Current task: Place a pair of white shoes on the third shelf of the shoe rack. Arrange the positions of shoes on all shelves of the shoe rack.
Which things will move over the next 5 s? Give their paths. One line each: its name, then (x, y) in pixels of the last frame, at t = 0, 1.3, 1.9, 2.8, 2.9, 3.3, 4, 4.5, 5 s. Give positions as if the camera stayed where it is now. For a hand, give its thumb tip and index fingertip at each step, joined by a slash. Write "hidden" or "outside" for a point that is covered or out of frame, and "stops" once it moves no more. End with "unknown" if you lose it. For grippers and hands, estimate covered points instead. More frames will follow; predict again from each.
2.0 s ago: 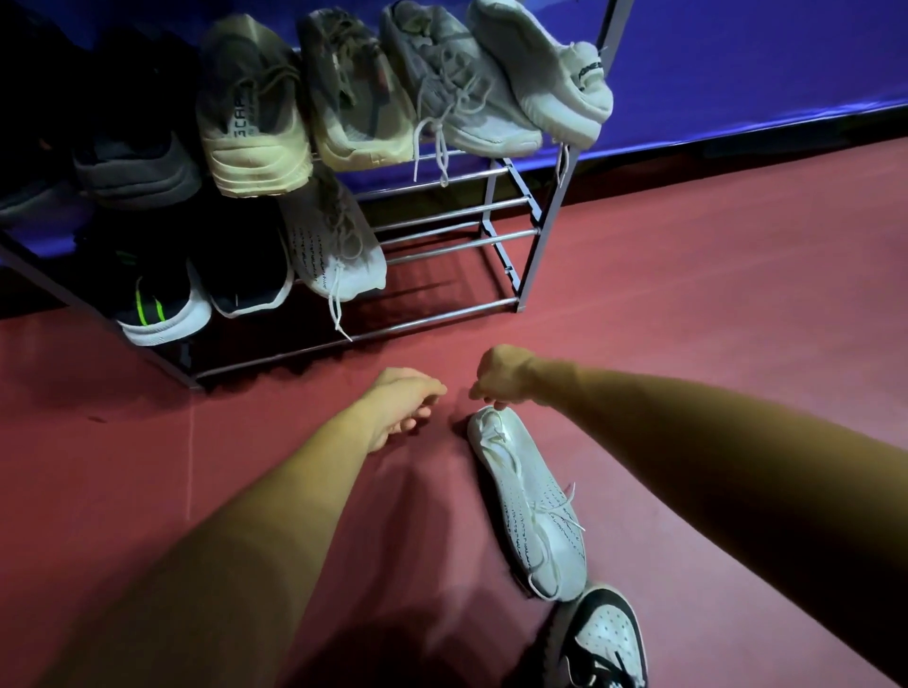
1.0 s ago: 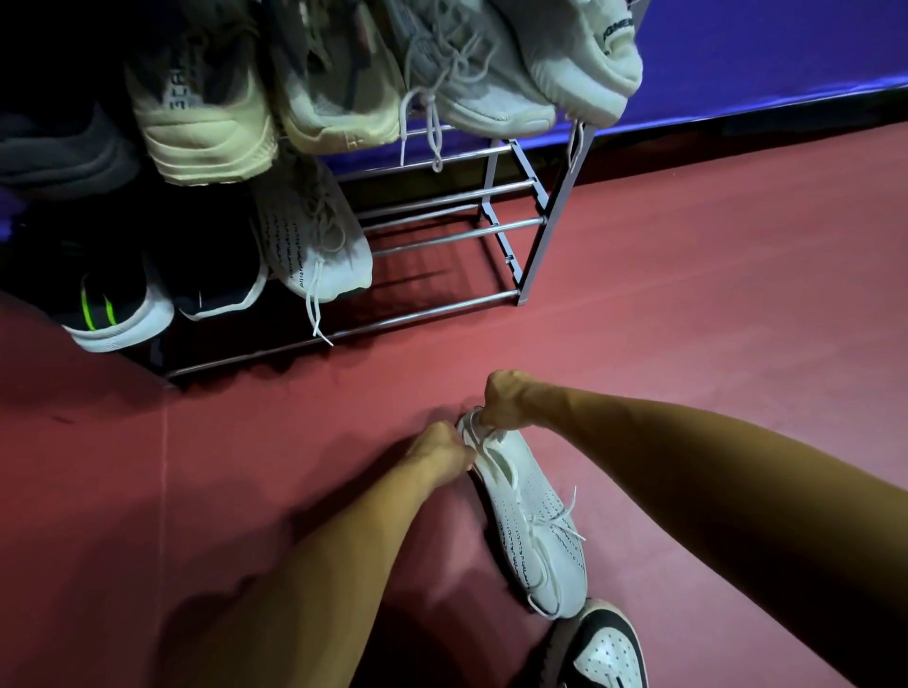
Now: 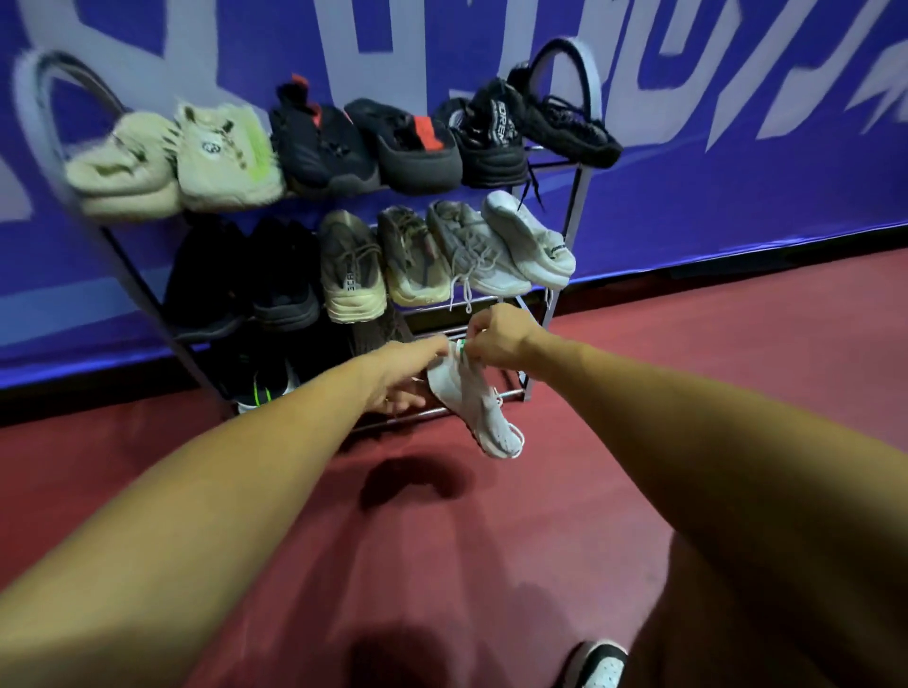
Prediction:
white knit sneaker: (474, 400) (435, 354) (441, 344) (442, 348) (443, 345) (440, 358) stops
beige sneaker with lime accent: (125, 167) (125, 167) (125, 167) (125, 167) (125, 167) (125, 167) (125, 167) (125, 167) (123, 141)
left hand: (449, 352)/(438, 373) (428, 369)/(433, 370) (441, 349)/(426, 346) (448, 362)/(428, 347) (452, 355)/(428, 345) (426, 348)/(414, 344) (313, 306)/(297, 308) (101, 171)/(123, 217) (116, 142)/(124, 164)
right hand: (475, 350)/(471, 355) (443, 327)/(466, 367) (462, 340)/(461, 355) (453, 335)/(461, 343) (449, 338)/(458, 347) (446, 339)/(455, 352) (358, 286)/(382, 293) (184, 244)/(220, 261) (183, 223)/(199, 241)

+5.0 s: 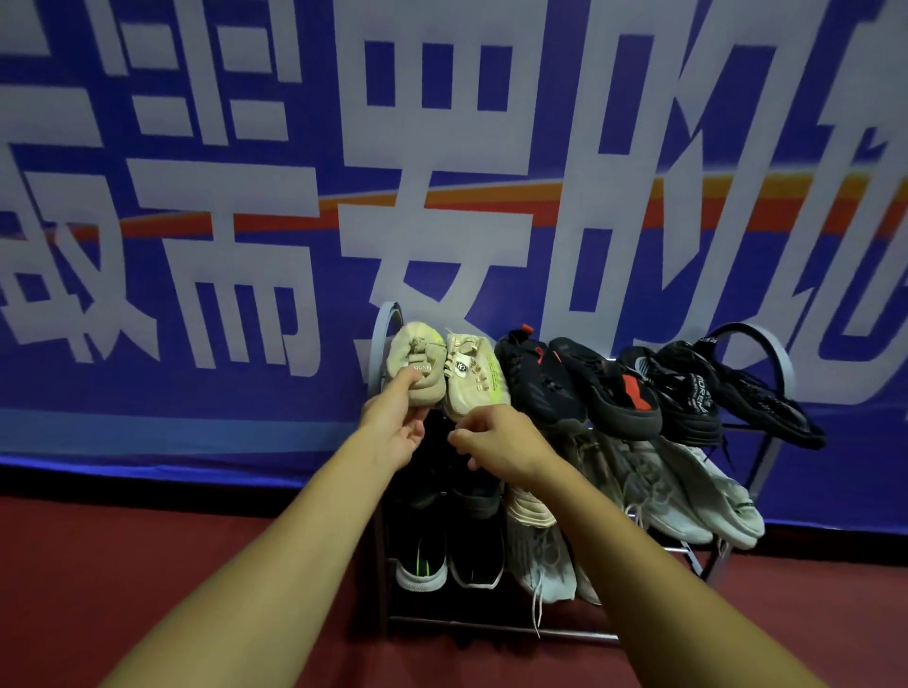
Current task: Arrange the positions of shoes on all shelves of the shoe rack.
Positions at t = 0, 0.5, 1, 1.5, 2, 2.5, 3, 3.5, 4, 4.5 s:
beige sneaker with lime accent: (417, 362) (458, 352) (463, 366) (454, 360) (470, 364) (425, 367) (412, 366) (415, 369) stops
left hand: (430, 376)/(420, 382) (408, 361)/(425, 374) (437, 362)/(425, 362) (457, 365)/(442, 357) (463, 356)/(457, 366) (430, 376)/(419, 379) (425, 387)/(415, 391) (416, 398)/(413, 397) (476, 410)/(454, 389) (602, 452)/(592, 407)
right hand: (454, 435)/(456, 448) (489, 355)/(478, 372) (479, 374)/(469, 386) (523, 394)/(516, 394) (533, 394)/(524, 401) (445, 393)/(434, 396) (434, 382)/(438, 415) (433, 396)/(439, 412) (513, 437)/(525, 425) (624, 435)/(637, 406)

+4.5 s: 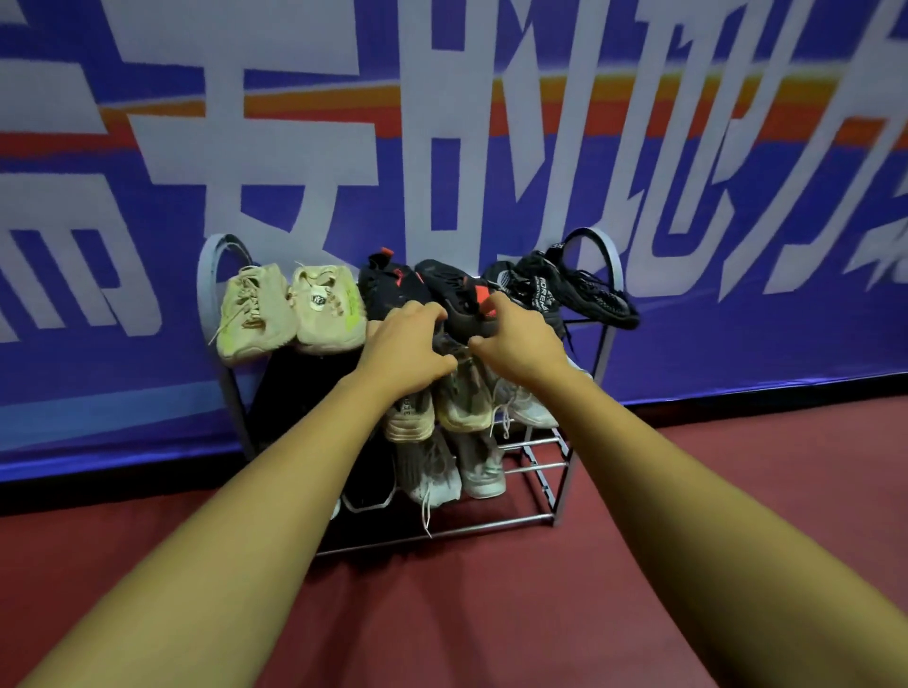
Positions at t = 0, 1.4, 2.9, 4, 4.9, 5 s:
black sneaker with red heel tab: (457, 296) (476, 299) (442, 290) (457, 278) (468, 278) (467, 277)
left hand: (453, 358)/(445, 318) (467, 344)/(472, 298) (429, 310)/(420, 283) (438, 292)/(429, 302) (456, 310)/(431, 292) (455, 314)/(431, 292)
right hand: (471, 339)/(484, 311) (494, 308)/(494, 319) (486, 283)/(467, 306) (476, 286)/(475, 306) (483, 311)/(491, 315) (479, 313)/(488, 321)

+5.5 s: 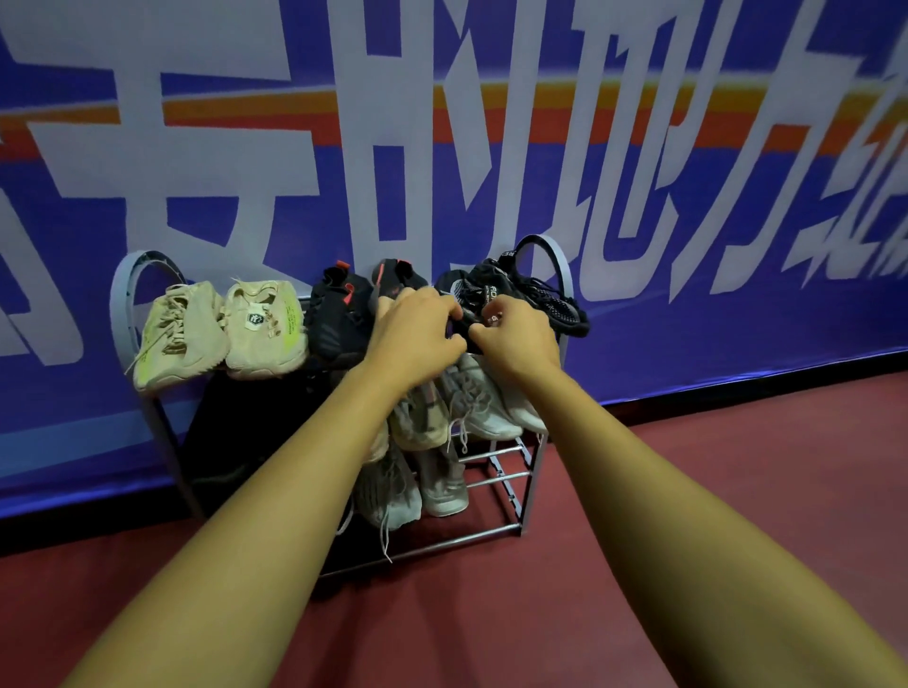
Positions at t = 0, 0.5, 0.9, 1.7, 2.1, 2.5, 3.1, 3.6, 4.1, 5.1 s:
black sneaker with white lettering: (475, 294) (490, 293) (488, 283) (496, 260) (503, 267) (492, 265) (468, 281) (445, 279) (454, 278) (457, 292)
left hand: (459, 334)/(461, 313) (491, 351)/(494, 311) (469, 312)/(457, 280) (525, 272)/(476, 246) (472, 287)/(480, 259) (415, 261)/(394, 245) (435, 296)/(423, 296) (425, 296)/(420, 301) (439, 294)/(432, 304) (435, 296)/(432, 315)
right hand: (478, 328)/(481, 317) (525, 345)/(534, 327) (530, 345)/(540, 321) (471, 320)/(478, 316) (468, 293)/(470, 285) (538, 264)/(515, 277) (489, 280)/(488, 287) (483, 275)/(472, 291) (519, 311)/(512, 336) (498, 305)/(479, 337)

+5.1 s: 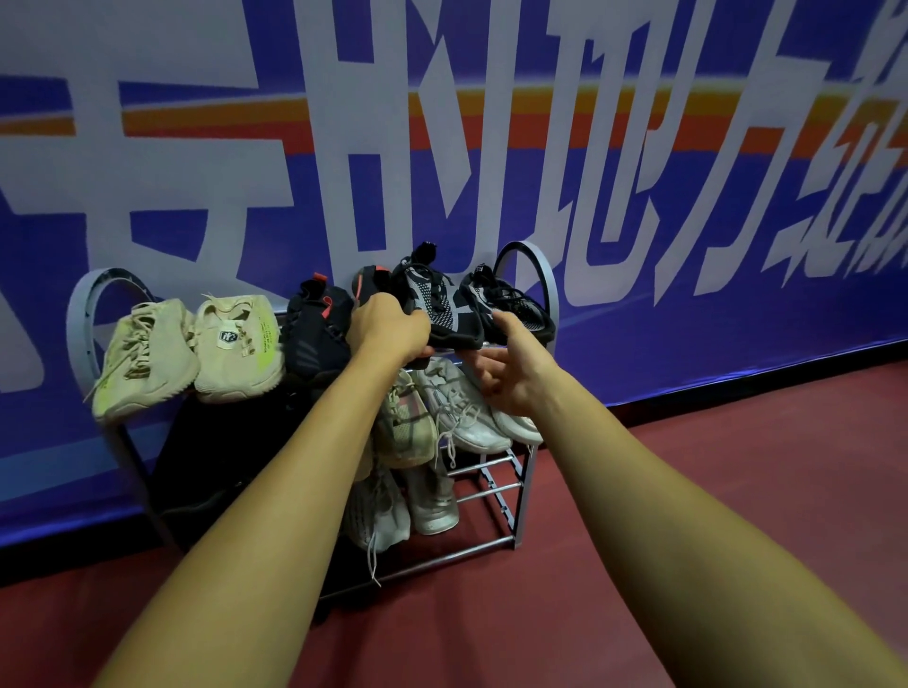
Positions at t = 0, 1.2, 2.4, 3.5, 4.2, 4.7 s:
black sneaker with red heel tab: (373, 285) (393, 310) (394, 319) stops
black sneaker with gray sole: hidden hidden (251, 450) (247, 450) (244, 485) (253, 514)
left hand: (415, 309)/(412, 329) (429, 352)/(420, 341) (205, 482)/(205, 473) (214, 484)/(222, 465) (239, 467)/(242, 470) (218, 519)/(225, 528)
right hand: (481, 316)/(462, 350) (474, 299)/(464, 321) (282, 448)/(297, 455) (261, 484)/(256, 454) (245, 533)/(244, 460) (312, 497)/(305, 438)

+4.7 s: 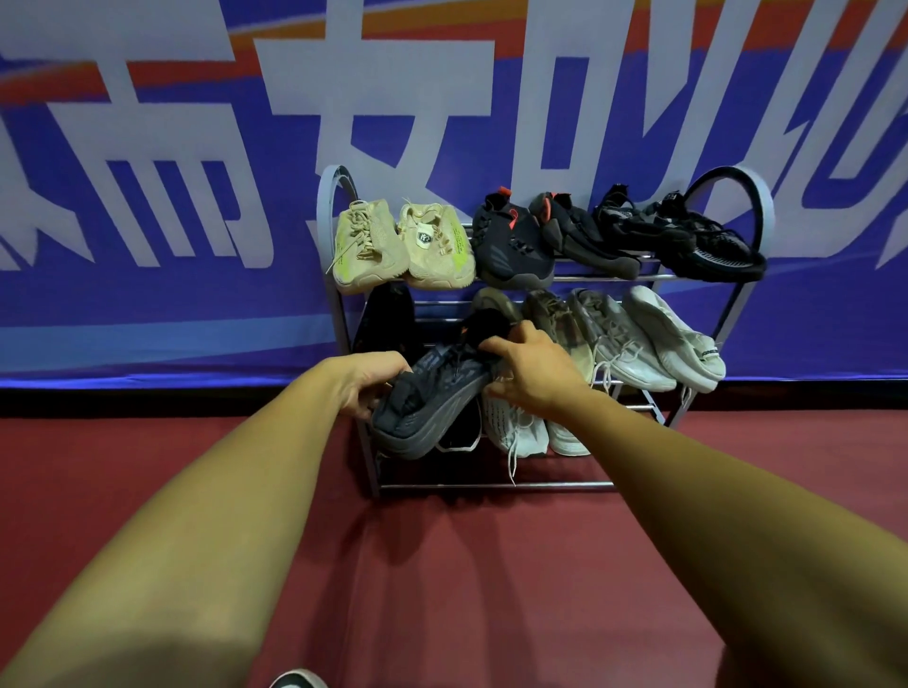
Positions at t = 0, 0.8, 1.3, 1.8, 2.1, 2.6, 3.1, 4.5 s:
black sneaker with gray sole: (440, 390) (449, 415) (474, 419) (499, 374) (488, 370) (451, 344) (439, 332) (446, 325)
olive sneaker with cream sole: (495, 306) (495, 306) (495, 306) (495, 306) (495, 306) (495, 306) (495, 306) (514, 335)
left hand: (410, 389)/(416, 397) (405, 398)/(428, 400) (430, 399)/(444, 395) (452, 330)/(426, 322) (479, 357)/(468, 378) (441, 353)/(427, 352) (436, 348)/(421, 331) (515, 394)/(508, 347)
right hand: (486, 389)/(482, 337) (453, 371)/(458, 372) (476, 387)/(488, 400) (509, 341)/(511, 353) (499, 333)/(505, 343) (471, 333)/(479, 346) (466, 349)/(482, 355) (555, 368)/(567, 355)

